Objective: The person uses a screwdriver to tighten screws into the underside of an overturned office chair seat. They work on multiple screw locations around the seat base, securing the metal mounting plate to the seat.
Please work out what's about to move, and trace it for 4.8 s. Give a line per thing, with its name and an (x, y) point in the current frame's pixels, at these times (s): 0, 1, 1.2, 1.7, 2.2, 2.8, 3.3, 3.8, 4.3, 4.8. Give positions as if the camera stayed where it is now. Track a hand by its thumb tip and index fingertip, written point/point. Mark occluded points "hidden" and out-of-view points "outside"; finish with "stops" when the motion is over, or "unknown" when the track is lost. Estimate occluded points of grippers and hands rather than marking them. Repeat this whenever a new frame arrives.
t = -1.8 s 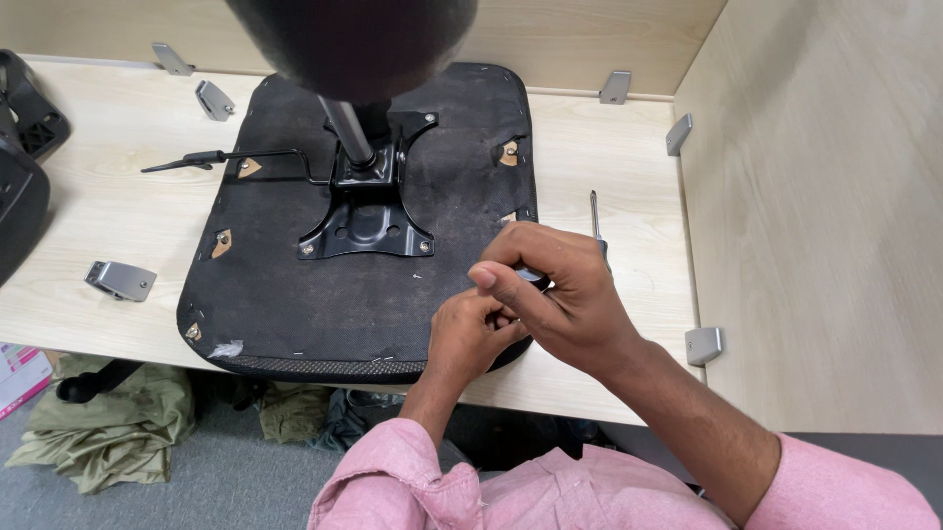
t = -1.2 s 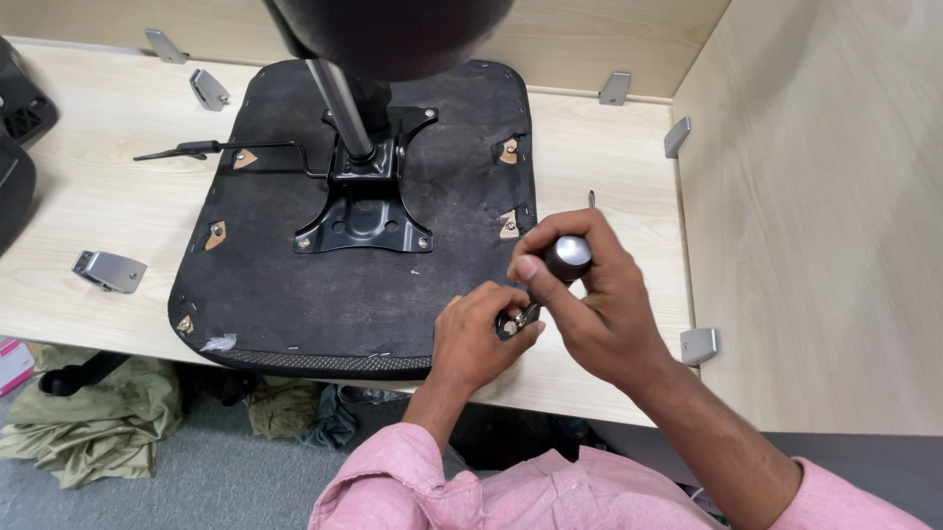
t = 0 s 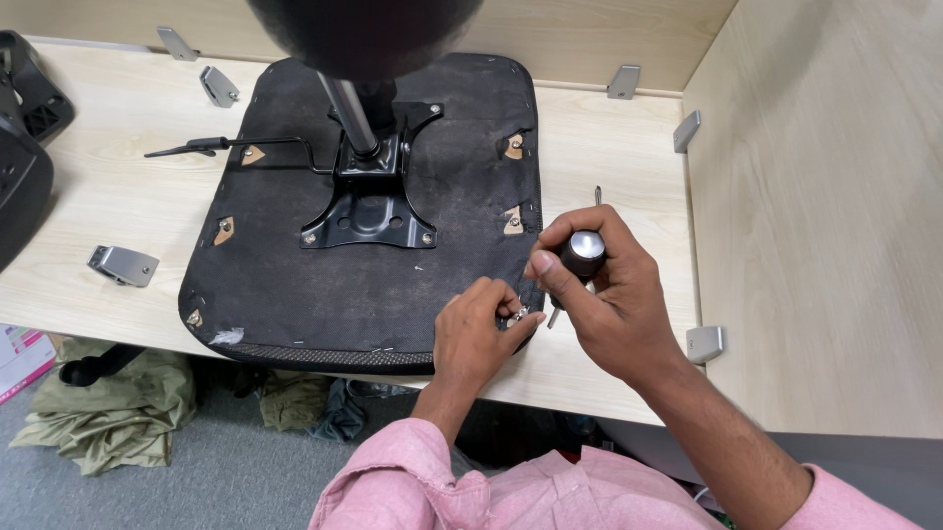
red and black screwdriver: (575, 268) (583, 260) (579, 263) (641, 223) (556, 219) (498, 226) (501, 225) (502, 225) (549, 216) (628, 215)
left hand: (542, 321)/(511, 315) (535, 315)/(532, 304) (545, 318)/(510, 321) (533, 316)/(537, 306) (535, 320)/(534, 307) (535, 315)/(514, 315) (538, 313)/(511, 319) (540, 319)/(539, 304) (527, 272)/(521, 274) (561, 274)/(565, 265)
right hand: (538, 261)/(546, 245) (553, 247)/(554, 216) (546, 244)/(550, 224) (649, 177)/(664, 190) (573, 240)/(573, 236) (515, 267)/(500, 269) (521, 268)/(505, 272) (521, 267)/(505, 271) (556, 252)/(542, 252) (623, 251)/(609, 248)

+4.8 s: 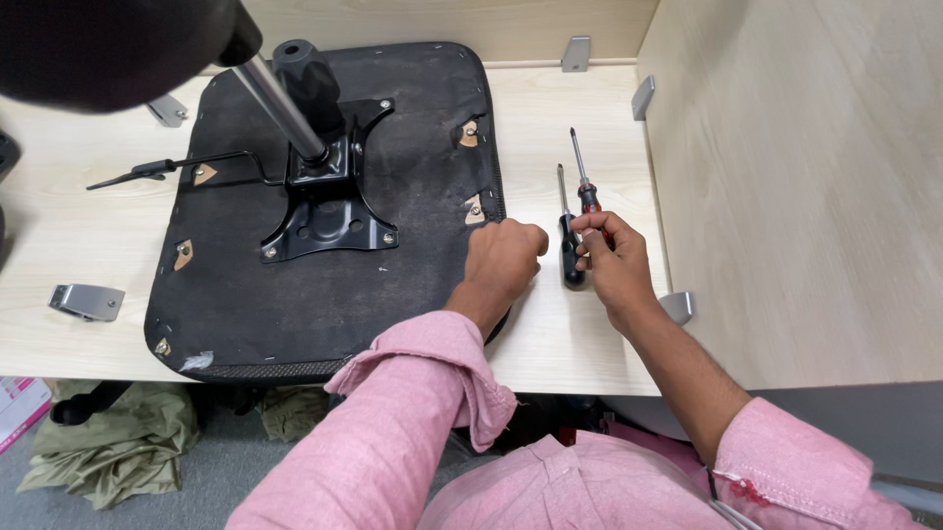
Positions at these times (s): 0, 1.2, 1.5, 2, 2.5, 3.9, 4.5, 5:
red and black screwdriver: (588, 196) (533, 163) (501, 164) (456, 145) (442, 139) (417, 157) (426, 150) (442, 160)
left hand: (530, 262)/(533, 253) (488, 239)/(464, 204) (489, 239)/(471, 209) (487, 239)/(468, 210) (485, 238)/(467, 208) (480, 237)/(460, 207) (480, 238)/(462, 209) (473, 222)/(437, 172)
right hand: (588, 233)/(573, 232) (543, 160)/(564, 119) (495, 162)/(503, 128) (439, 124)/(439, 76) (409, 113)/(404, 64) (393, 170)/(371, 119) (417, 150)/(398, 136) (367, 85)/(435, 139)

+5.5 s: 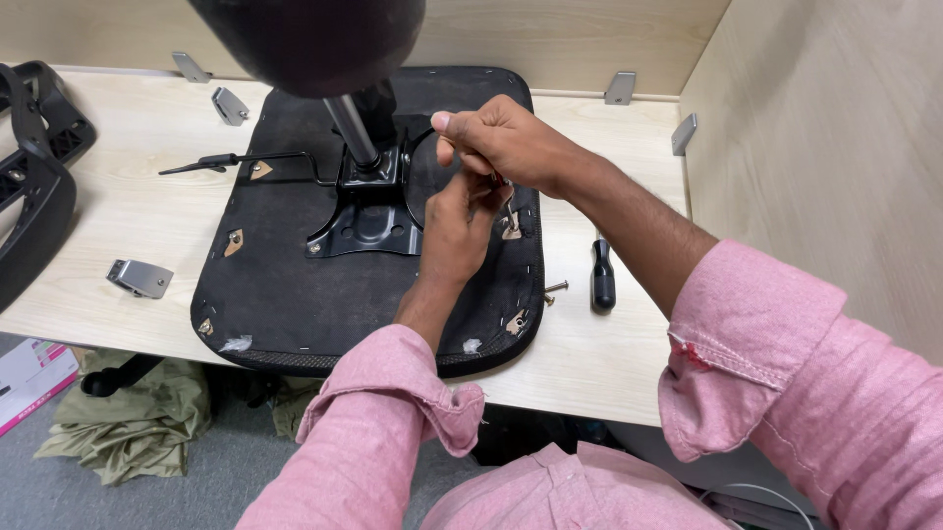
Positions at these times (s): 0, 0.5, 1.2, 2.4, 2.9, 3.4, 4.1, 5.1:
red and black screwdriver: (488, 174) (484, 173) (510, 174) (529, 176) (531, 177) (536, 166) (551, 192) (545, 190)
left hand: (503, 189)/(497, 177) (511, 178)/(469, 157) (532, 193)/(516, 168) (534, 204)/(543, 159) (546, 173)/(524, 155) (523, 256)/(508, 203) (515, 239)/(514, 225) (506, 240)/(508, 222)
right hand: (438, 117)/(472, 175) (448, 134)/(453, 136) (504, 160)/(493, 132) (524, 172)/(532, 132) (515, 164)/(508, 130) (515, 171)/(523, 122) (550, 204)/(512, 181) (528, 206)/(524, 175)

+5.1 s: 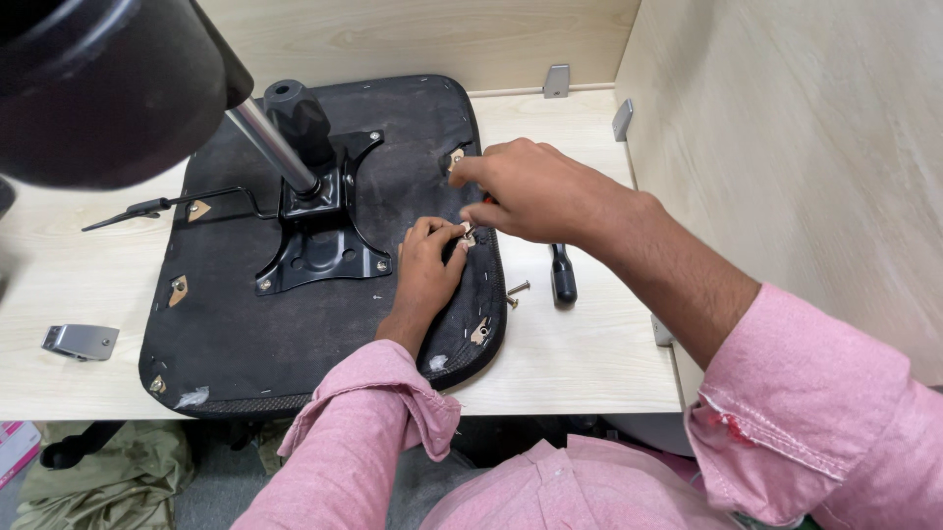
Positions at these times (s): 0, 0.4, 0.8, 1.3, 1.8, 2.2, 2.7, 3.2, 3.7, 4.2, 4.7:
red and black screwdriver: (483, 199) (478, 185) (483, 192) (472, 176) (471, 173) (479, 180) (482, 168) (467, 182) (456, 185) (455, 188) (462, 184)
left hand: (463, 248)/(462, 229) (462, 250)/(464, 226) (462, 248)/(463, 229) (462, 248)/(463, 226) (463, 248)/(462, 224) (463, 249)/(461, 230) (464, 249)/(462, 229) (468, 247)/(463, 232) (475, 241)/(464, 234) (484, 245)/(461, 237) (489, 246)/(461, 239)
right hand: (468, 218)/(461, 186) (481, 193)/(456, 162) (468, 171)/(468, 162) (475, 174)/(462, 104) (454, 172)/(448, 124) (465, 170)/(459, 126) (479, 170)/(477, 113) (453, 180)/(447, 130) (447, 186)/(433, 139) (454, 189)/(435, 137) (459, 184)/(444, 131)

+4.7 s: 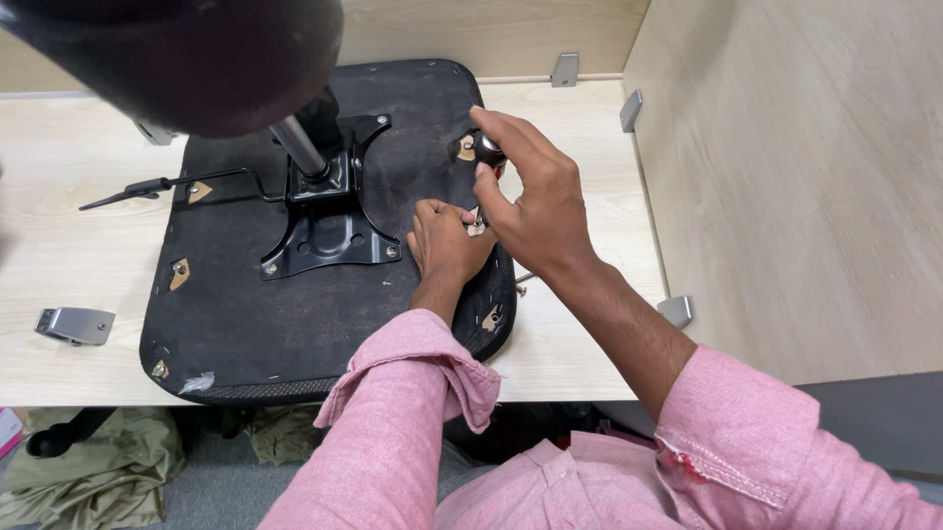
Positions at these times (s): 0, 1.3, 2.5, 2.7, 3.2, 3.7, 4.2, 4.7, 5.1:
right hand: (483, 166)/(472, 110) (465, 182)/(459, 142) (468, 173)/(460, 136) (489, 160)/(481, 109) (477, 169)/(465, 122) (463, 183)/(452, 146) (482, 175)/(462, 123) (478, 175)/(473, 123) (484, 173)/(479, 120)

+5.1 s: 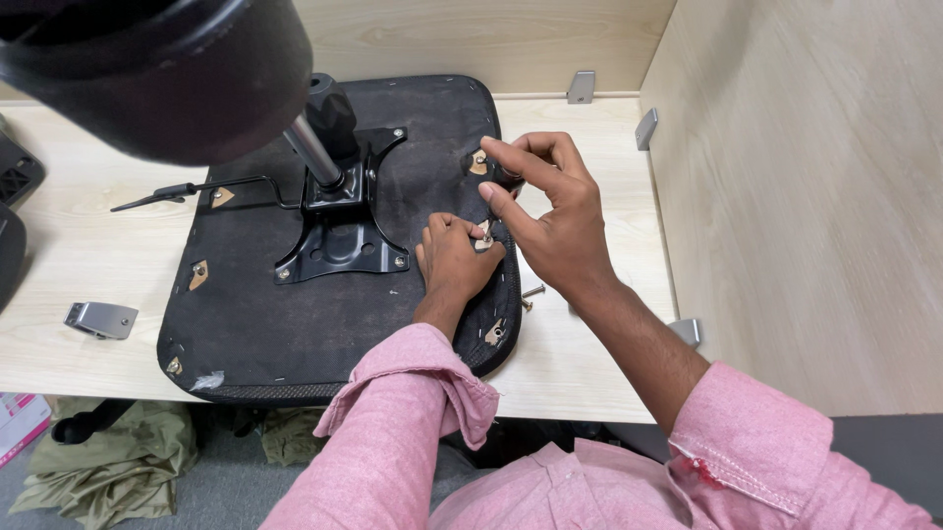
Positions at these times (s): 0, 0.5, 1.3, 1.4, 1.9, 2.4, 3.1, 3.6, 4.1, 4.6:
red and black screwdriver: (502, 185) (509, 185) (510, 182) (512, 185) (521, 192) (515, 207) (482, 201) (478, 184) (488, 187) (494, 184)
right hand: (490, 191)/(485, 141) (501, 185)/(500, 138) (509, 185)/(507, 132) (514, 187)/(507, 137) (533, 197)/(520, 150) (519, 218)/(514, 170) (476, 207)/(459, 163) (473, 186)/(453, 146) (485, 178)/(472, 141) (486, 182)/(477, 151)

